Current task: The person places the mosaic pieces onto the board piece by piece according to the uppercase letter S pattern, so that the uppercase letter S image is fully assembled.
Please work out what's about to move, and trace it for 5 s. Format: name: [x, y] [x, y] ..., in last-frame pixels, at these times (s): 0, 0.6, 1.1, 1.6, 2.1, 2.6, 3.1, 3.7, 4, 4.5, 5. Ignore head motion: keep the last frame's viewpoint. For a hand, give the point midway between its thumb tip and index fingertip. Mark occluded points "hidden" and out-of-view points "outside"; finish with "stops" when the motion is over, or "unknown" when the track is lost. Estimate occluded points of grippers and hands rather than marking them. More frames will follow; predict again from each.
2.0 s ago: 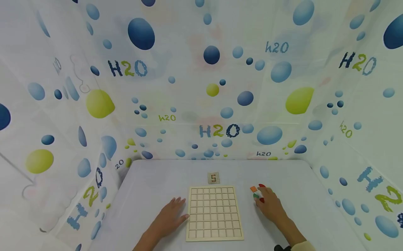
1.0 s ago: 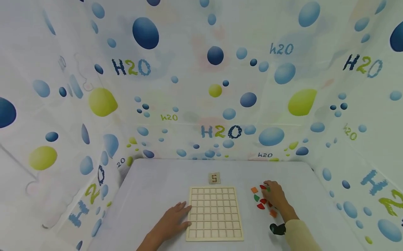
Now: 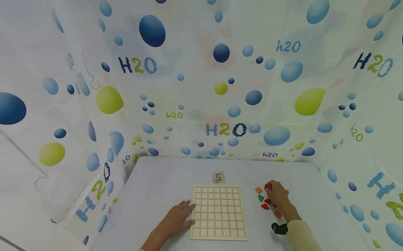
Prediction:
red quarter-circle tile: [268, 186] [249, 185] [228, 193] [224, 195] stops
orange square tile: [259, 190] [259, 190] [259, 190] [259, 190] [259, 190] [259, 190] [258, 188] [256, 189] [254, 188] [241, 188] [221, 191]
right hand: [262, 188] [245, 185] [222, 194] [217, 196] [217, 197] [227, 191] [254, 188] [251, 189] [248, 188] [235, 188] [214, 192]

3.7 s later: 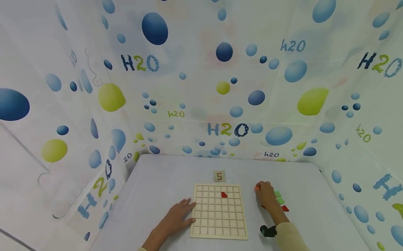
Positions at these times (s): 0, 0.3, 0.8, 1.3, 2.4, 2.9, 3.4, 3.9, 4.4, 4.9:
orange square tile: [257, 188] [254, 188] [242, 188] [221, 190] [218, 194] stops
dark green quarter-circle tile: [262, 198] [262, 198] [262, 198] [262, 198] [262, 198] [262, 198] [262, 198] [262, 197] [255, 197] [253, 197]
right hand: [252, 188] [249, 188] [236, 187] [214, 191] [211, 194] [212, 195] [225, 191] [257, 197] [251, 198] [248, 198]

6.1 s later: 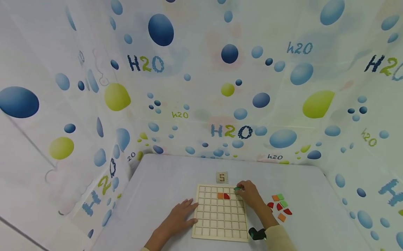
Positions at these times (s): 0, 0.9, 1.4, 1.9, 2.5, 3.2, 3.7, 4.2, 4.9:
dark green quarter-circle tile: [237, 189] [215, 194] stops
orange square tile: [276, 198] [276, 198] [276, 198] [276, 198] [276, 198] [276, 198] [276, 198] [271, 198] [265, 197]
right hand: [232, 190] [209, 195] [209, 197] [209, 196] [227, 190] [273, 195] [269, 195] [265, 196] [258, 196]

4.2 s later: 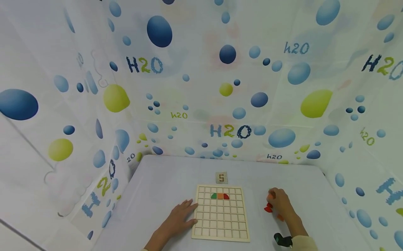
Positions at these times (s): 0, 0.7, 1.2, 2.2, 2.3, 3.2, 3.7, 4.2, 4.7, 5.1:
orange square tile: [270, 197] [264, 196] [244, 194] [215, 199] stops
right hand: [264, 195] [258, 195] [239, 193] [207, 199] [207, 200] [208, 204] [221, 199] [254, 203] [260, 210] [257, 210]

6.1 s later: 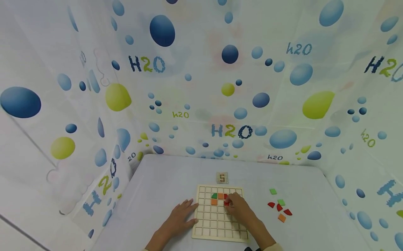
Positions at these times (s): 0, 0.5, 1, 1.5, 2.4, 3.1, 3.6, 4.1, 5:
red quarter-circle tile: [227, 204] [215, 208] stops
right hand: [220, 205] [209, 212] [209, 212] [208, 212] [208, 210] [229, 203] [264, 204] [261, 206] [270, 197]

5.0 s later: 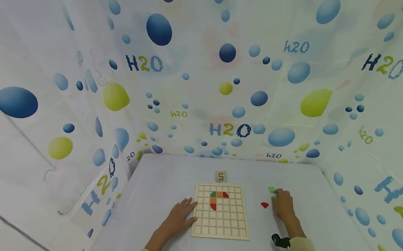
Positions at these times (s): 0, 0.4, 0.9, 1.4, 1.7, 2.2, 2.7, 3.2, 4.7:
light green square tile: [277, 196] [275, 198] [268, 196] [249, 195] [234, 199] [221, 206] stops
right hand: [269, 195] [268, 197] [261, 195] [242, 195] [226, 200] [214, 209] [214, 210] [214, 210] [260, 210]

